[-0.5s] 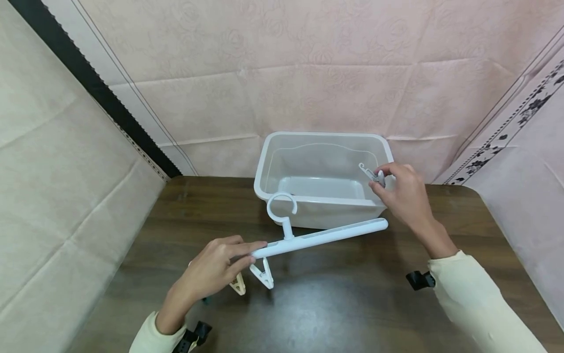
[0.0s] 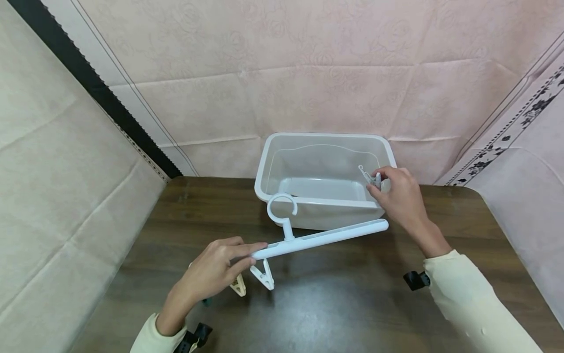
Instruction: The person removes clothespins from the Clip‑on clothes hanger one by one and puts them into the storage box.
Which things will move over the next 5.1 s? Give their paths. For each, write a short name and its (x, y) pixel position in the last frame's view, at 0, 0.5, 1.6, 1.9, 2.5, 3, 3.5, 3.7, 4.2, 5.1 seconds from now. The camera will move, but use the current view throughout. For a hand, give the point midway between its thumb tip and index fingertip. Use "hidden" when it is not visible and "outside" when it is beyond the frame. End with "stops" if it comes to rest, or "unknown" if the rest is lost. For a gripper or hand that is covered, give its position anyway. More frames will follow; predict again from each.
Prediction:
light blue clip-on hanger: (290, 245) (290, 245) (293, 248) (296, 249) (299, 252) (300, 253) (301, 253) (301, 253) (302, 252) (307, 252)
gray clothespin: (373, 179) (353, 197) stops
white clothespin: (264, 277) (264, 277) (266, 279) (269, 280) (271, 282) (271, 283) (272, 283) (271, 283) (273, 282) (276, 280)
left hand: (258, 254) (258, 255) (261, 256) (264, 257) (267, 258) (267, 259) (269, 259) (269, 259) (270, 258) (272, 254)
right hand: (369, 183) (368, 181) (360, 194) (353, 209) (340, 232) (338, 239) (333, 245) (332, 247) (335, 248) (342, 250)

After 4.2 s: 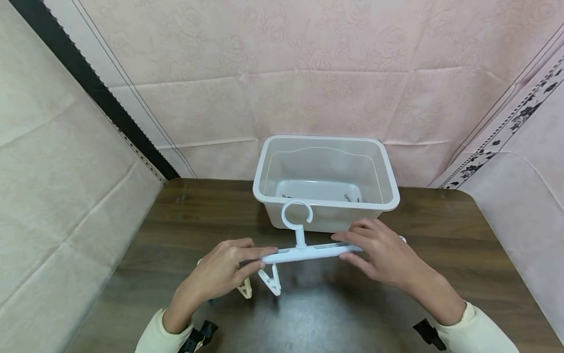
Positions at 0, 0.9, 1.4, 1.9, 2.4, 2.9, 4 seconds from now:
light blue clip-on hanger: (301, 253) (306, 252) (325, 245) (336, 243) stops
teal clothespin: hidden hidden (232, 273) (234, 258) (231, 258) (236, 259) (234, 251)
pale yellow clothespin: (246, 289) (249, 288) (260, 265) (267, 258) (267, 258) (267, 258) (272, 254)
white clothespin: (272, 282) (275, 280) (290, 266) (298, 261) (299, 261) (299, 262) (301, 258)
left hand: (269, 258) (272, 255) (251, 237) (219, 228) (225, 237) (237, 250) (236, 257)
right hand: (333, 248) (340, 250) (357, 246) (370, 247) stops

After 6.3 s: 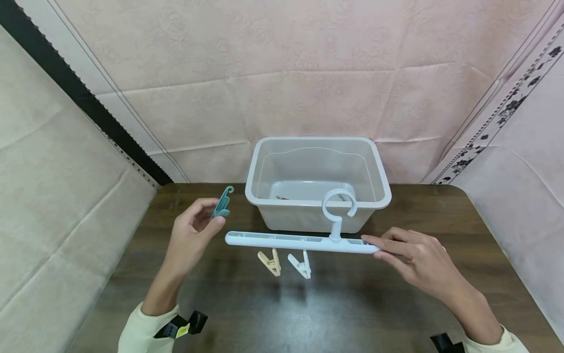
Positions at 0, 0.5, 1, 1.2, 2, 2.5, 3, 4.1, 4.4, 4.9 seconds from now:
teal clothespin: (222, 204) (241, 188) (258, 178) (266, 177) (278, 187) stops
left hand: (222, 211) (241, 194) (258, 183) (266, 183) (266, 181) (261, 187) (258, 210) (271, 288) (279, 293) (273, 271)

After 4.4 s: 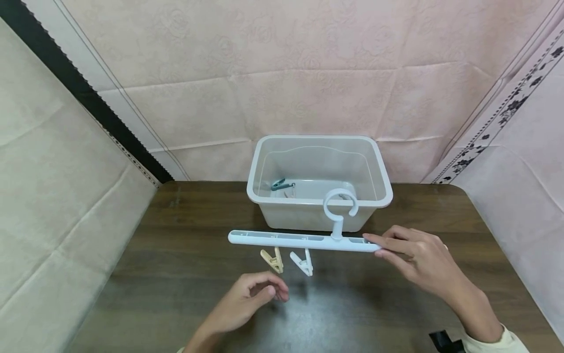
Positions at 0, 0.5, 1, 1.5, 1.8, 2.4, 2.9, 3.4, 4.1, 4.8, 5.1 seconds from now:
pale yellow clothespin: (274, 261) (274, 260) (274, 261) (274, 261) (268, 265) (267, 271) (268, 264) (268, 263) (268, 263) (263, 266) (261, 269)
left hand: (280, 290) (275, 269) (277, 262) (276, 259) (270, 265) (268, 273) (273, 275) (275, 270) (272, 268) (267, 264) (266, 266)

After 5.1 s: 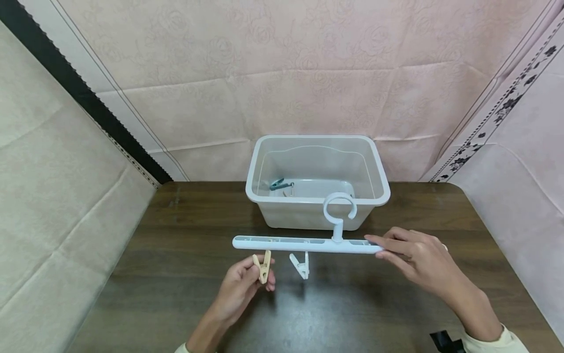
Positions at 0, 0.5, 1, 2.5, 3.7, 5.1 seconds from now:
pale yellow clothespin: (263, 268) (265, 269) (274, 281) (268, 178) (280, 175) hidden
left hand: (268, 265) (268, 271) (274, 289) (267, 186) (278, 184) (279, 199)

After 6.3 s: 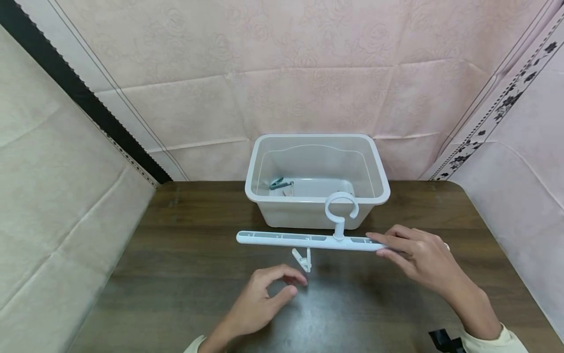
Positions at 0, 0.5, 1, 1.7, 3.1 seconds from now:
left hand: (301, 284) (298, 267) (308, 260) (300, 263) (299, 257)

